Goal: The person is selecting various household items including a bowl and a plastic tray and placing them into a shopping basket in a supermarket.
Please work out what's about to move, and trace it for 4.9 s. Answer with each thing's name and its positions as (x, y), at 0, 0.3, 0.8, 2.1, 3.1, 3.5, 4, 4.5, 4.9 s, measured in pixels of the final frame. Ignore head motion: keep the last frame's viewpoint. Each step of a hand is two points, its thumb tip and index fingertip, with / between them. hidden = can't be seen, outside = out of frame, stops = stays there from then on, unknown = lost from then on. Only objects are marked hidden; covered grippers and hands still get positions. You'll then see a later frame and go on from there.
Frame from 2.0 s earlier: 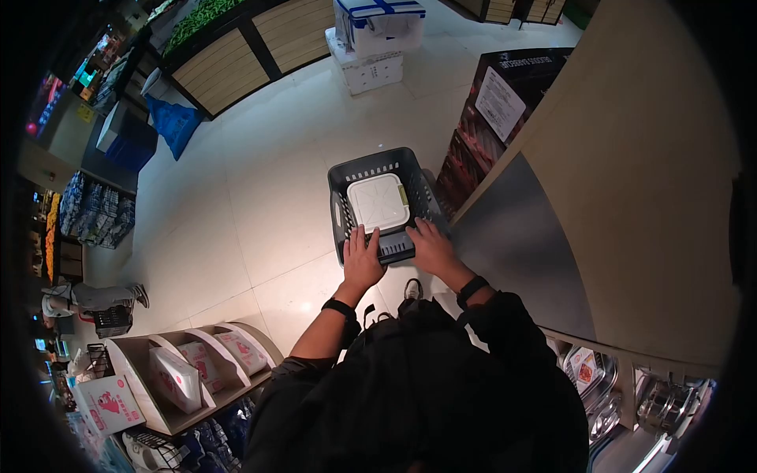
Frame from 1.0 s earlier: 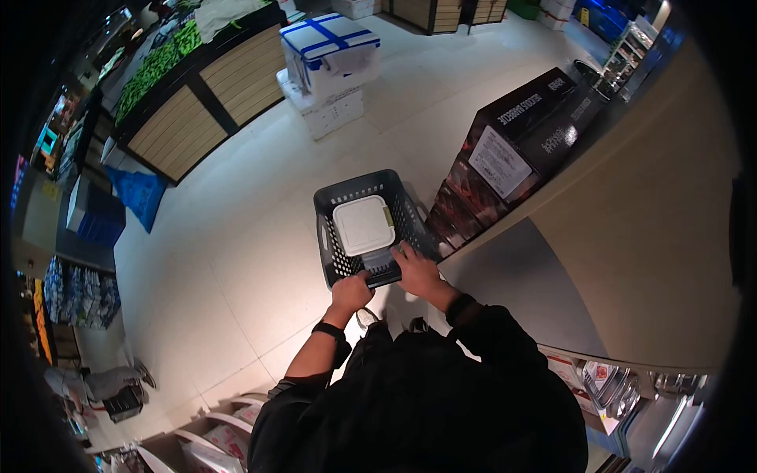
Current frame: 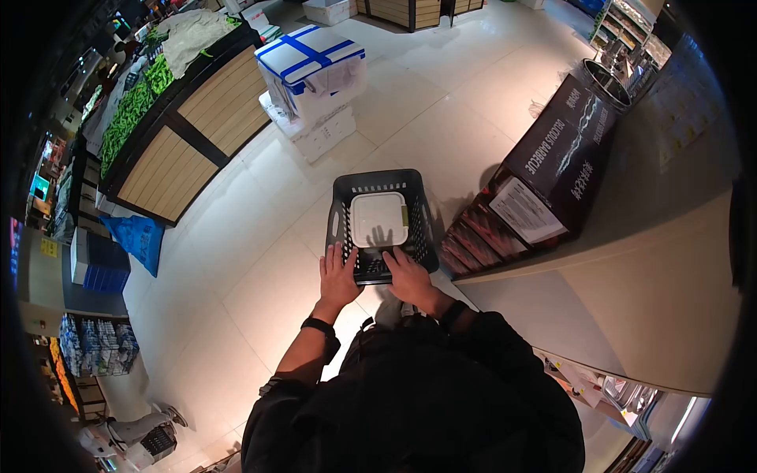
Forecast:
dark gray wheeled shopping basket: (380, 226) (380, 216) (389, 198) (411, 167) (432, 152) (440, 142) (450, 132) (459, 124) (470, 117)
left hand: (362, 279)/(355, 245) (356, 265)/(354, 230) (362, 235)/(363, 200) (373, 176)/(386, 155) (394, 144)/(405, 133) (408, 133)/(418, 126) (431, 119)/(439, 115) (442, 109)/(456, 94) (451, 99)/(463, 85)
right hand: (390, 281)/(386, 249) (384, 267)/(383, 233) (395, 233)/(394, 206) (400, 190)/(406, 174) (418, 156)/(423, 144) (434, 140)/(440, 131) (455, 127)/(466, 116) (465, 120)/(473, 110) (480, 104)/(485, 97)

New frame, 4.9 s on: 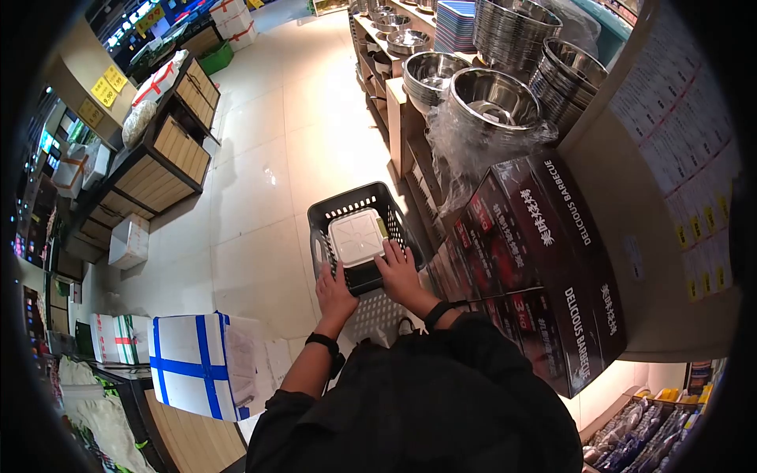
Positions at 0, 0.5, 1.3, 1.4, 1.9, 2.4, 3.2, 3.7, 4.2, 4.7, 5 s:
dark gray wheeled shopping basket: (361, 238) (354, 216) (346, 188) (345, 187) (345, 187) (348, 186) (348, 186) (348, 186) (348, 186) (344, 187) (340, 182)
left hand: (352, 291)/(339, 260) (347, 257)/(336, 225) (338, 217)/(336, 201) (337, 215)/(337, 200) (342, 212)/(339, 195) (445, 145)/(464, 154) (478, 188)/(487, 195) (477, 194)/(482, 196) (372, 198)/(373, 191) (338, 207)/(338, 197) (338, 204)/(335, 198)
right hand: (387, 269)/(380, 253) (379, 237)/(373, 219) (366, 202)/(364, 193) (365, 199)/(363, 190) (386, 217)/(404, 192) (524, 318)/(536, 310) (562, 383)/(562, 369) (552, 390)/(555, 377) (479, 331)/(486, 327) (382, 221)/(401, 201) (360, 198)/(363, 171)

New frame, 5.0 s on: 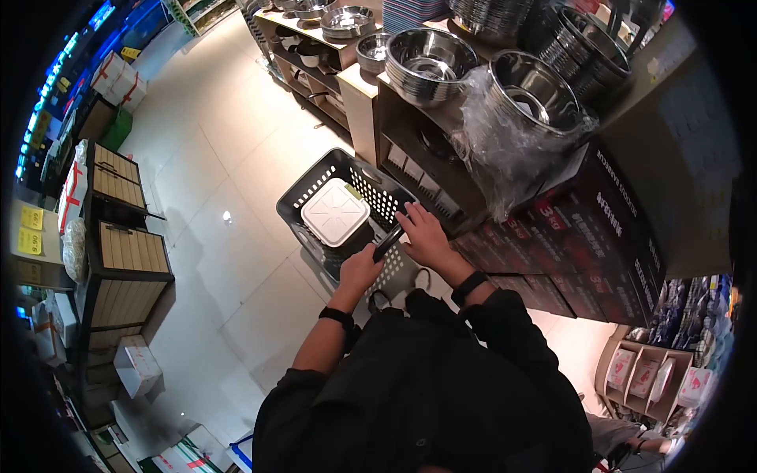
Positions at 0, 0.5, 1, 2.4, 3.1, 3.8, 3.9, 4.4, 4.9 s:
dark gray wheeled shopping basket: (344, 214) (336, 201) (318, 178) (297, 154) (295, 142) (290, 136) stops
left hand: (384, 256)/(374, 248) (362, 240)/(353, 223) (327, 213)/(321, 193) (298, 166)/(297, 158) (300, 135)/(289, 133) (307, 91)/(306, 91) (332, 67)/(337, 69) (399, 50)/(398, 48) (347, 49)/(345, 44)
right hand: (410, 241)/(401, 210) (386, 213)/(384, 199) (356, 185)/(353, 175) (327, 153)/(329, 126) (387, 144)/(392, 135) (410, 48)/(414, 52) (436, 27)/(444, 26) (472, 51)/(483, 59) outside

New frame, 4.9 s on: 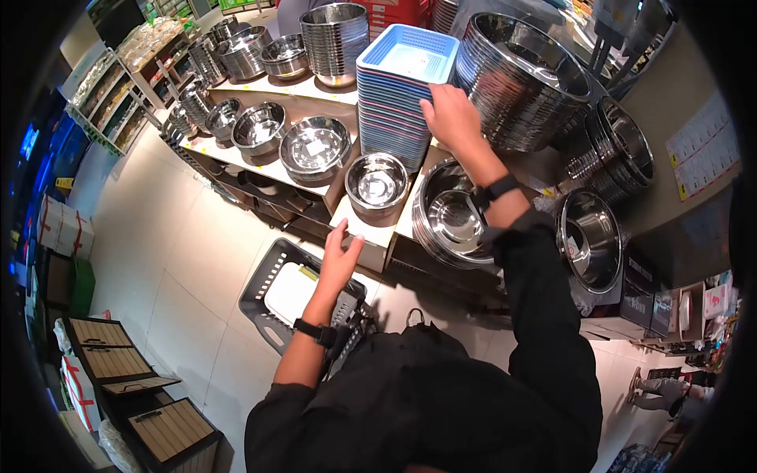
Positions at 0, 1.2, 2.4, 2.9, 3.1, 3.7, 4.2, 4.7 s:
light blue plastic tray: (409, 54) (248, 154) (301, 308) (295, 301) (295, 301) (298, 301) (282, 300) (271, 288)
left hand: (361, 235)/(346, 217) (189, 245)/(226, 203) (284, 380)/(286, 381) (310, 379)/(302, 377) (316, 369)/(312, 364) (318, 369)/(319, 364) (331, 359)/(320, 351) (351, 352)/(344, 353)
right hand: (424, 100)/(432, 87) (305, 185)/(301, 182) (301, 273)/(298, 270) (316, 280)/(316, 277) (316, 282)/(317, 279) (317, 281)/(321, 274) (293, 283)/(295, 273) (339, 339)/(331, 326)

